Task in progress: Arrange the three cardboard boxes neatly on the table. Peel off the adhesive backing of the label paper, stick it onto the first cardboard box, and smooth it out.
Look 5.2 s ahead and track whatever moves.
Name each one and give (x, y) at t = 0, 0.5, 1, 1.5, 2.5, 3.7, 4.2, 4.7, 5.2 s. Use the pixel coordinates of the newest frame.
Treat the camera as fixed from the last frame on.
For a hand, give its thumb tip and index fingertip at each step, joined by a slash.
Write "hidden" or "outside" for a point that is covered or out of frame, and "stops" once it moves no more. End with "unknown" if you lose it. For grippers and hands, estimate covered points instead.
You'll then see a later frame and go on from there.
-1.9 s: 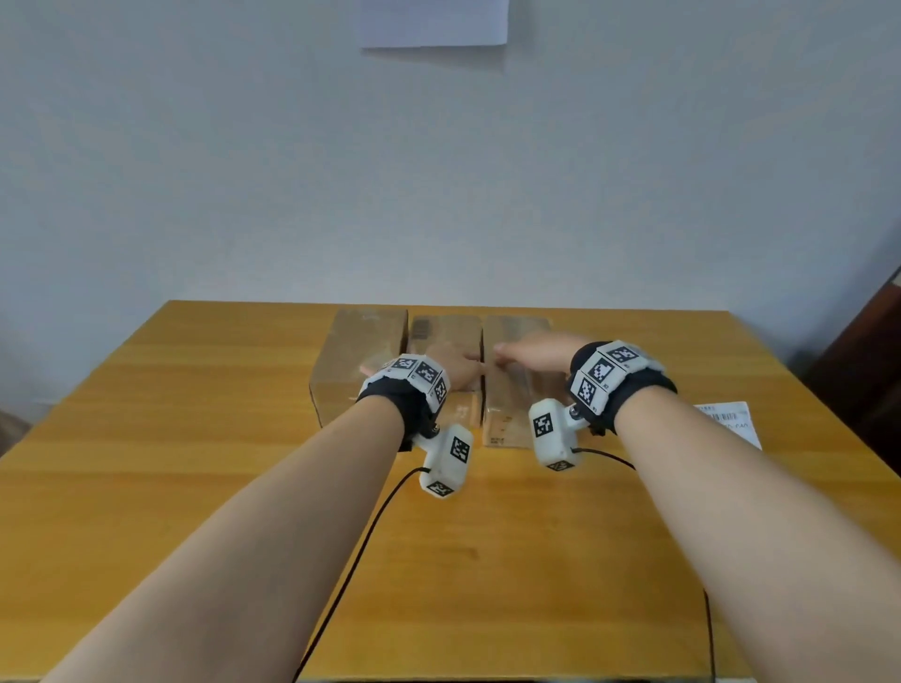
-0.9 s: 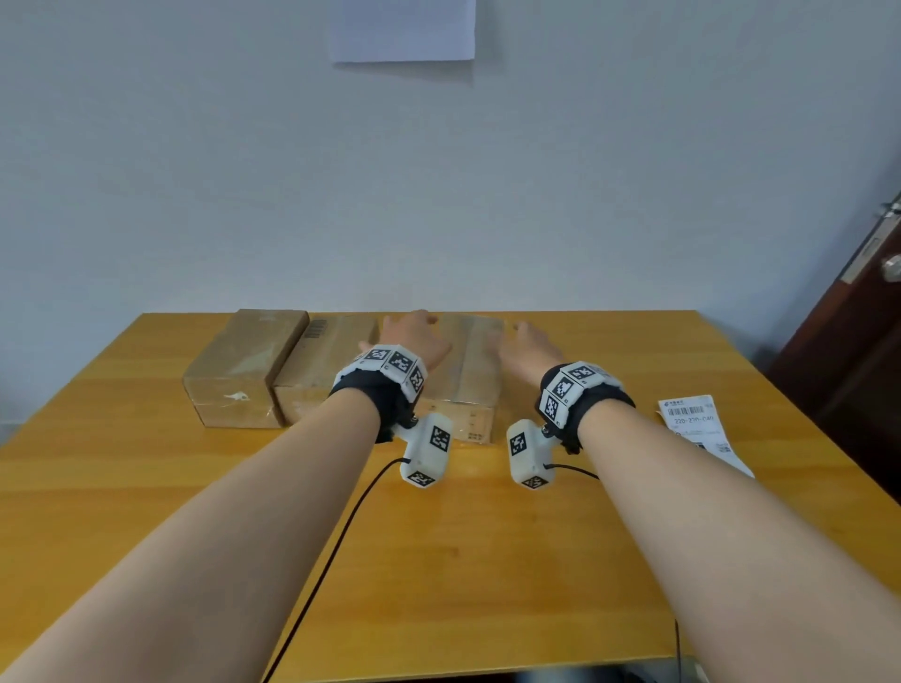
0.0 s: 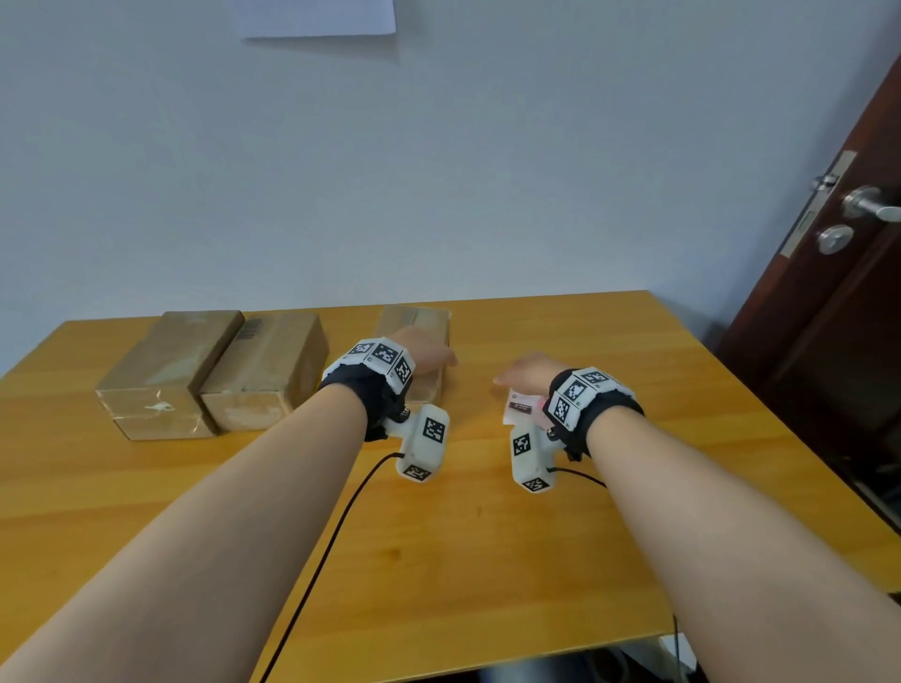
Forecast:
long cardboard box: (415, 352) (391, 357) (388, 356) (372, 391) (391, 424) stops
printed shipping label: (522, 408) (510, 406) (513, 406) (480, 333) (386, 303) (387, 297) (383, 311) (376, 265) (363, 252)
white label backing sheet: hidden hidden hidden hidden hidden hidden hidden (408, 258) (441, 249)
left hand: (459, 359)/(433, 361) (427, 355)/(405, 357) (426, 362)/(404, 362) (421, 376)/(397, 378) (391, 258)/(402, 268) (377, 258)/(392, 265) (393, 253)/(399, 272) (356, 262)/(373, 271) (331, 260)/(350, 267)
right hand: (500, 376)/(517, 375) (503, 421)/(547, 389) (530, 398)/(537, 394) (504, 317)/(502, 319) (401, 266)/(410, 268) (407, 262)/(405, 271) (407, 263)/(401, 272) (435, 248)/(425, 253) (479, 255)/(466, 258)

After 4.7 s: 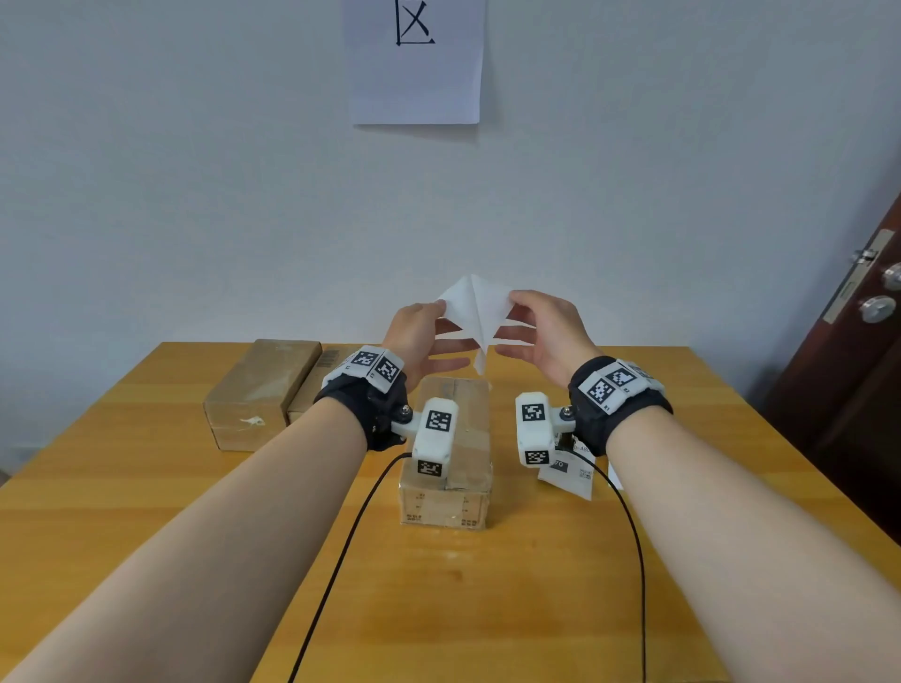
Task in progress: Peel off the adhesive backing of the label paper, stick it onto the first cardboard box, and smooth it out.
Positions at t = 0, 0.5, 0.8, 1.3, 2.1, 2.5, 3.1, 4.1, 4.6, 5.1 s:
printed shipping label: (462, 310) (450, 299) (446, 297) (440, 298) (457, 352) (448, 349) (449, 367) (456, 415) (454, 428) (457, 425)
white label backing sheet: (491, 306) (515, 299) (521, 313) (587, 362) (539, 408) stops
left hand: (442, 307)/(453, 314) (420, 304)/(432, 310) (416, 293)/(427, 302) (421, 299)/(429, 310) (453, 336)/(459, 337) (466, 329)/(472, 356) (417, 385)/(414, 387) (432, 434)/(422, 438) (434, 437)/(404, 442) (438, 435)/(410, 440)
right hand: (510, 298)/(499, 302) (545, 306)/(531, 308) (559, 316)/(550, 318) (617, 377)/(618, 373) (474, 344)/(467, 349) (443, 357)/(449, 342) (469, 344)/(462, 349) (474, 385)/(482, 386) (472, 398)/(482, 401) (474, 394)/(481, 399)

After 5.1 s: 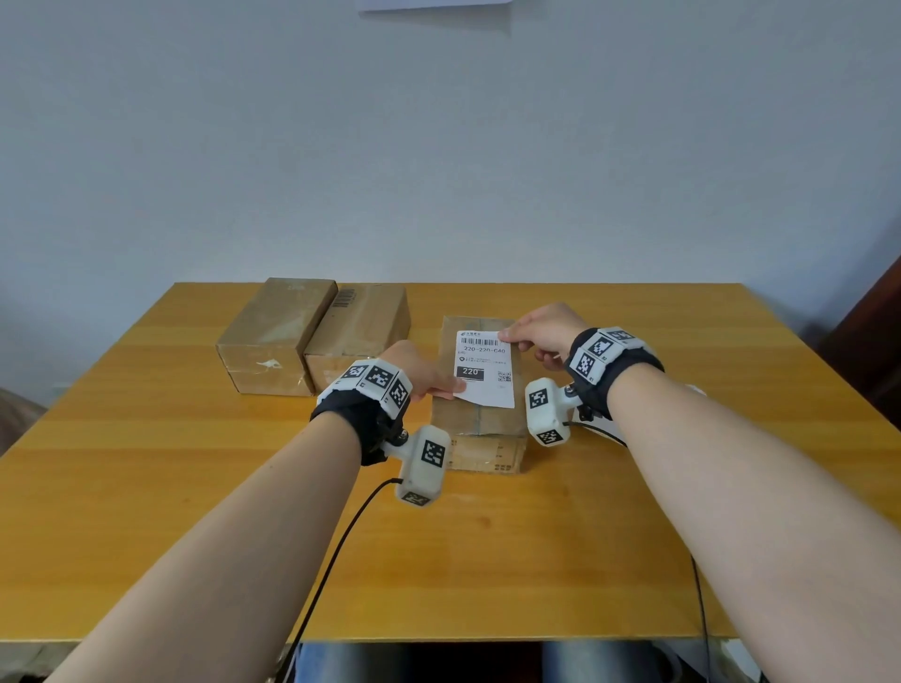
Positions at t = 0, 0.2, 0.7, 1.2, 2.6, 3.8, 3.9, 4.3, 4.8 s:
left hand: (465, 381)/(434, 385) (465, 382)/(433, 391) (465, 382)/(433, 392) (465, 384)/(424, 400) (478, 381)/(454, 400) (473, 397)/(454, 408) (474, 398)/(455, 409) (471, 395)/(458, 405) (472, 381)/(451, 406)
right hand: (502, 336)/(510, 341) (501, 336)/(508, 341) (502, 340)/(511, 344) (501, 339)/(520, 347) (460, 343)/(485, 330) (474, 317)/(506, 352) (475, 314)/(507, 349) (481, 308)/(509, 336) (486, 307)/(510, 334)

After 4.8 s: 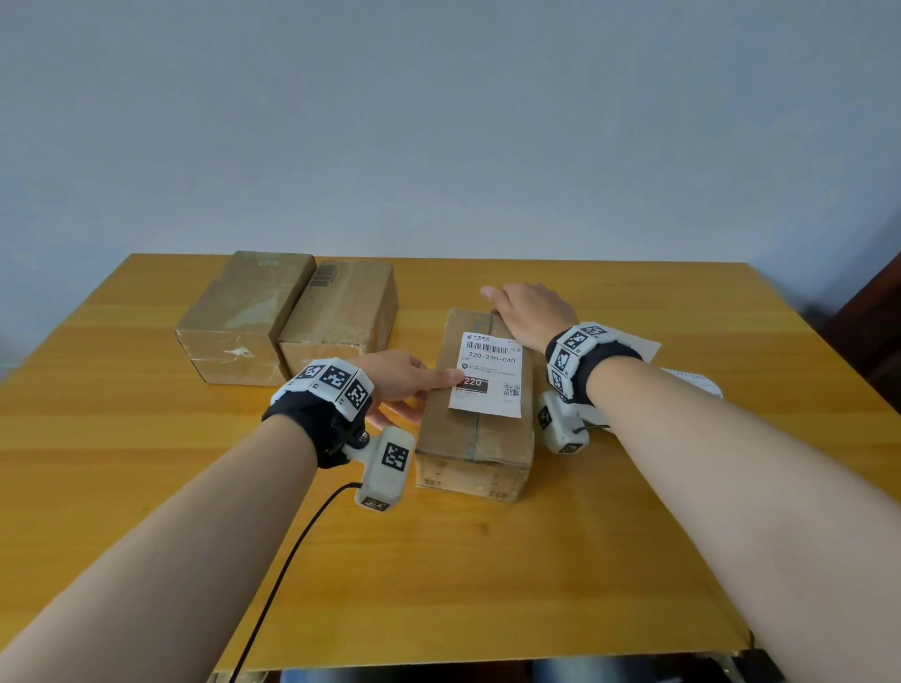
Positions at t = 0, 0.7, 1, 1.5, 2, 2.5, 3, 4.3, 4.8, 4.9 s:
long cardboard box: (477, 404) (468, 425) (485, 401) (500, 390) (481, 403) (491, 412) stops
printed shipping label: (487, 375) (478, 392) (490, 373) (494, 362) (484, 372) (491, 384) stops
left hand: (468, 374)/(443, 399) (440, 376)/(419, 388) (430, 366)/(392, 358) (444, 366)/(394, 321) (462, 387)/(441, 359) (467, 398)/(451, 396) (484, 385)/(459, 418) (485, 392)/(457, 410) (483, 390)/(457, 401) (483, 390)/(455, 399)
right hand: (482, 288)/(507, 318) (484, 338)/(507, 331) (524, 336)/(523, 299) (548, 346)/(568, 364) (535, 337)/(550, 365) (461, 343)/(471, 317) (475, 335)/(503, 316) (478, 304)/(520, 342) (479, 290)/(520, 324) (484, 289)/(521, 321)

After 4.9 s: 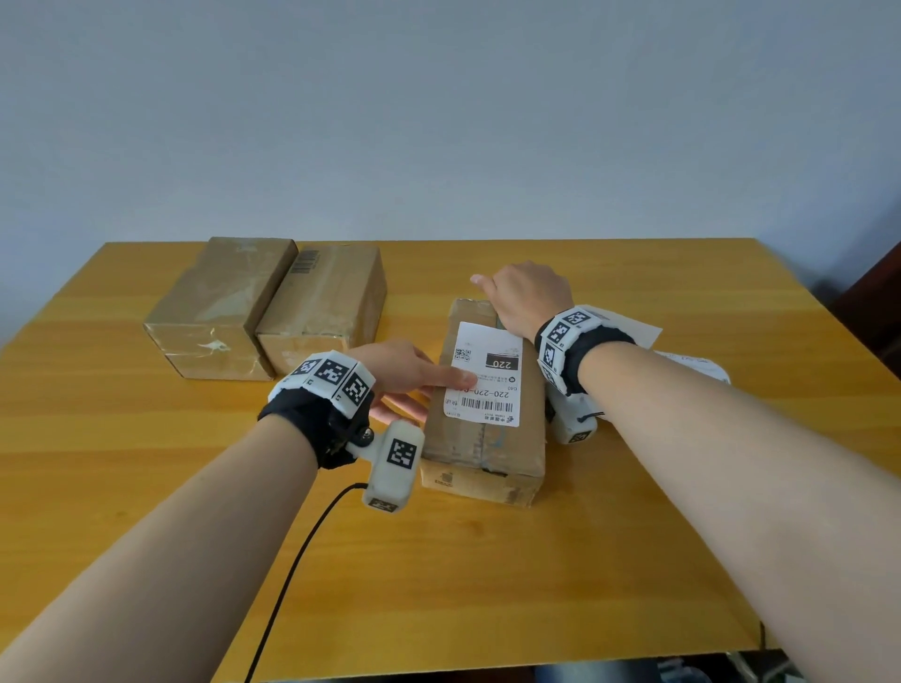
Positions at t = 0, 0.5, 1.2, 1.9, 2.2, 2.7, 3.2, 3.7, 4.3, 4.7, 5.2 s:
long cardboard box: (486, 403) (479, 411) (507, 399) (490, 399) (473, 403) stops
printed shipping label: (483, 375) (486, 383) (517, 374) (490, 371) (473, 375) (470, 381) (470, 381) (470, 381) (470, 381) (470, 381) (485, 381)
left hand: (475, 380)/(447, 390) (453, 354)/(429, 377) (436, 344)/(389, 293) (399, 332)/(405, 307) (429, 315)/(426, 296) (473, 332)/(451, 310) (457, 332)/(451, 316) (447, 298)/(423, 306) (428, 283)/(441, 278) (439, 292)/(412, 277) (486, 351)/(463, 349)
right hand: (476, 272)/(516, 306) (509, 283)/(547, 329) (534, 335)/(586, 357) (532, 352)/(566, 382) (506, 370)/(511, 379) (498, 374)/(511, 396) (497, 378)/(511, 393) (490, 377)/(506, 373) (490, 376)/(508, 378) (493, 384)/(482, 276) (506, 350)/(520, 304)

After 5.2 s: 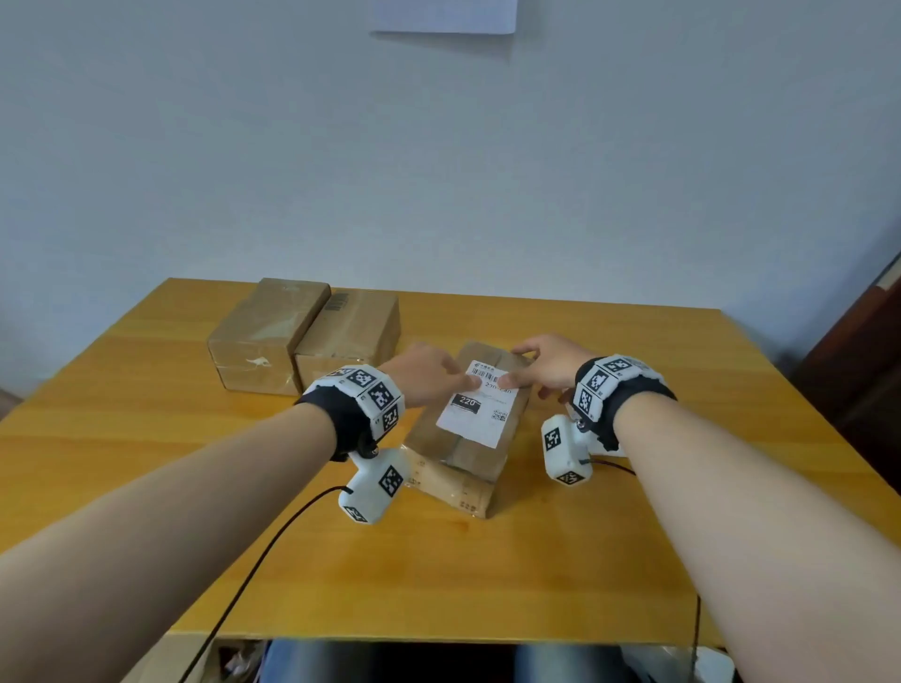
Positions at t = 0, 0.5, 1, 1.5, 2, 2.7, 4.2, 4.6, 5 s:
long cardboard box: (467, 427) (493, 417) (486, 395) (477, 429) (466, 428) (466, 428) (466, 428) (467, 429) (470, 440)
printed shipping label: (479, 404) (501, 396) (484, 373) (470, 403) (463, 402) (463, 402) (463, 402) (461, 404) (459, 414)
left hand: (480, 376)/(462, 376) (497, 459)/(499, 382) (419, 385)/(462, 379) (453, 343)/(453, 354) (461, 348)/(454, 337) (471, 360)/(457, 324) (436, 339)/(456, 324) (469, 352)/(444, 361) (457, 370)/(423, 364)
right hand: (497, 379)/(511, 345) (526, 386)/(546, 389) (519, 414)/(547, 356) (472, 451)/(489, 440) (478, 429)/(496, 441) (476, 432)/(497, 451) (476, 450)/(478, 439) (474, 454)/(481, 447) (498, 454)/(485, 416)

